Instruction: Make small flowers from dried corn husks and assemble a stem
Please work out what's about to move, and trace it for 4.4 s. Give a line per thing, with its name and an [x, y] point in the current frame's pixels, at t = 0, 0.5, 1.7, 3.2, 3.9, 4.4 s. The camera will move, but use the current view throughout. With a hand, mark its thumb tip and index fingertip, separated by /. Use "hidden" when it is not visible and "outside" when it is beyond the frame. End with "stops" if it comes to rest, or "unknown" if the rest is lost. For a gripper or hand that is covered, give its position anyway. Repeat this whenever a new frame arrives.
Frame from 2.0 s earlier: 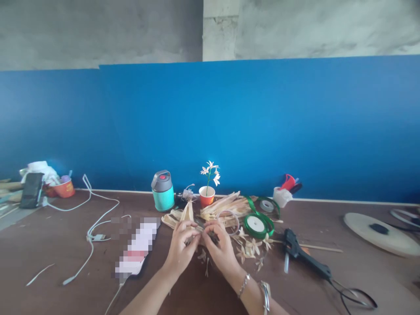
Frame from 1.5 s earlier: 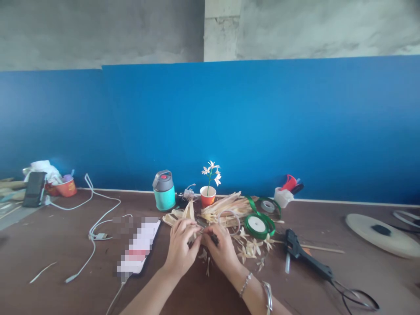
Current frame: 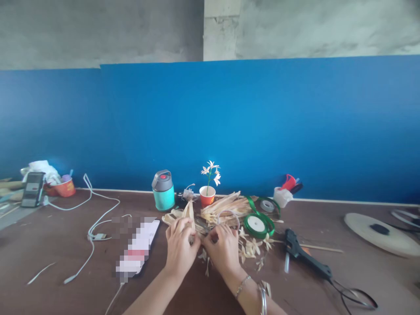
small corn husk strip: [201, 236] [201, 233] [202, 235] [201, 232] [181, 222] [179, 221]
left hand: [193, 233]/[196, 238] [197, 235]/[201, 234] [194, 235]/[196, 238] [194, 234]/[197, 236] [182, 220]/[185, 231] [180, 220]/[184, 225]
right hand: [212, 235]/[211, 240] [207, 234]/[204, 238] [211, 234]/[209, 240] [210, 234]/[206, 234] [189, 261]/[190, 260] [186, 264]/[185, 261]

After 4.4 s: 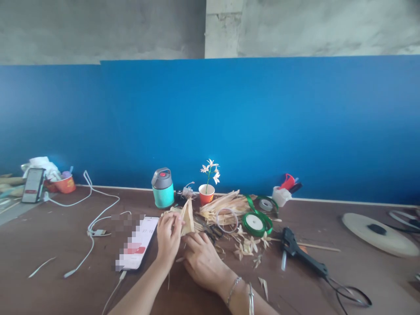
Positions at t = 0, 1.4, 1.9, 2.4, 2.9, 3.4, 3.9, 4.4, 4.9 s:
small corn husk strip: [178, 218] [200, 229] [201, 232] [201, 230] [201, 231] [198, 226] [200, 229] [197, 228] [194, 237]
left hand: [179, 217]/[183, 223] [195, 232]/[198, 234] [195, 232]/[196, 237] [195, 231]/[198, 233] [196, 232]/[198, 237] [191, 229]/[193, 232] [194, 232]/[198, 235] [193, 231]/[195, 235] [189, 241]/[200, 244]
right hand: [184, 260]/[184, 258] [204, 232]/[202, 235] [208, 232]/[207, 237] [206, 230]/[203, 233] [205, 231]/[203, 236] [211, 226]/[208, 231] [205, 231]/[203, 235] [219, 222]/[215, 224] [219, 235]/[212, 234]

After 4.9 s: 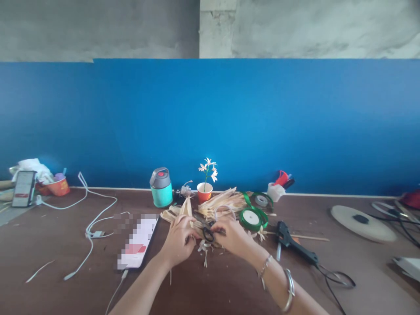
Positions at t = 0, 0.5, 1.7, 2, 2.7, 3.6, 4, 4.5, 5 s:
small corn husk strip: [194, 234] [194, 230] [205, 231] [206, 231] [205, 233] [205, 230] [205, 231] [205, 232] [207, 228]
black scissors: [206, 228] [212, 225] [210, 218] stops
left hand: [189, 239]/[199, 241] [189, 233]/[197, 233] [201, 233]/[204, 233] [201, 233]/[203, 235] [201, 234]/[203, 239] [200, 230]/[202, 227] [201, 231]/[203, 236] [200, 232]/[203, 237] [202, 231]/[206, 228]
right hand: [217, 231]/[211, 231] [223, 232]/[219, 234] [210, 234]/[208, 235] [210, 233]/[208, 235] [209, 233]/[207, 237] [213, 229]/[210, 233] [210, 232]/[207, 234] [210, 231]/[209, 236] [214, 230]/[212, 234]

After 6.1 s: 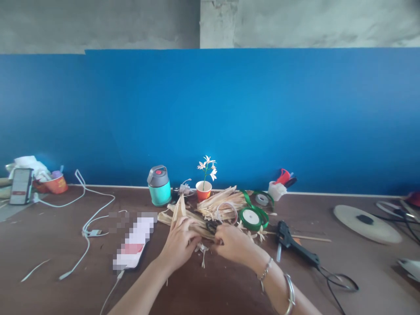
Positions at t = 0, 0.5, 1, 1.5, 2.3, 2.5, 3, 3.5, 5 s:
large pointed dried corn husk: [180, 210] [180, 210] [180, 210] [195, 218] [198, 213] [196, 213] [199, 212] [198, 213] [189, 211]
small corn husk strip: [202, 238] [171, 209] [172, 209] [188, 223] [192, 223] [190, 223] [190, 223] [189, 223] [195, 228]
left hand: [198, 236]/[200, 241] [173, 210]/[175, 213] [178, 221]/[176, 211] [193, 221]/[194, 222] [195, 223]/[194, 223] [194, 222]/[193, 227] [194, 223]/[194, 228] [191, 225]/[193, 229] [196, 229]/[197, 233]
right hand: [217, 243]/[216, 247] [226, 218]/[235, 232] [227, 218]/[232, 229] [202, 227]/[202, 216] unknown

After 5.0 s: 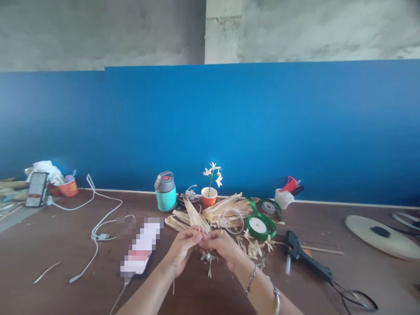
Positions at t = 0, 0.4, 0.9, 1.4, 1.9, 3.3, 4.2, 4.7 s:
left hand: [202, 236]/[204, 241] [201, 232]/[194, 242] [202, 233]/[198, 241] [198, 229]/[192, 238] [188, 221]/[191, 214] [198, 228]/[192, 237] [201, 231]/[198, 238] [204, 241]/[201, 249]
right hand: [196, 243]/[201, 246] [196, 243]/[201, 247] [199, 241]/[196, 250] [200, 244]/[204, 245] [201, 237]/[205, 240] [205, 219]/[215, 242] [204, 235]/[201, 237] [204, 240]/[200, 243]

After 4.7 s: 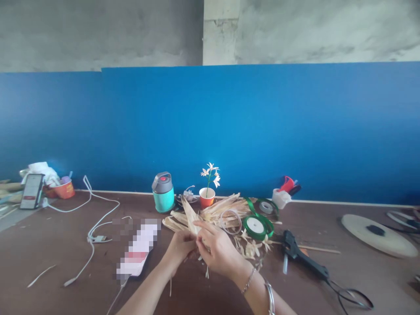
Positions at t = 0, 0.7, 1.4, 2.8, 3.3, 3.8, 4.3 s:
left hand: [201, 241]/[199, 250] [196, 233]/[198, 231] [197, 234]/[199, 235] [199, 236]/[200, 242] [199, 232]/[195, 241] [197, 231]/[195, 239] [201, 235]/[204, 234]
right hand: [202, 241]/[197, 244] [199, 228]/[201, 234] [200, 229]/[202, 228] [206, 239]/[201, 237] [207, 233]/[201, 235] [212, 229]/[208, 231] [209, 234]/[204, 237]

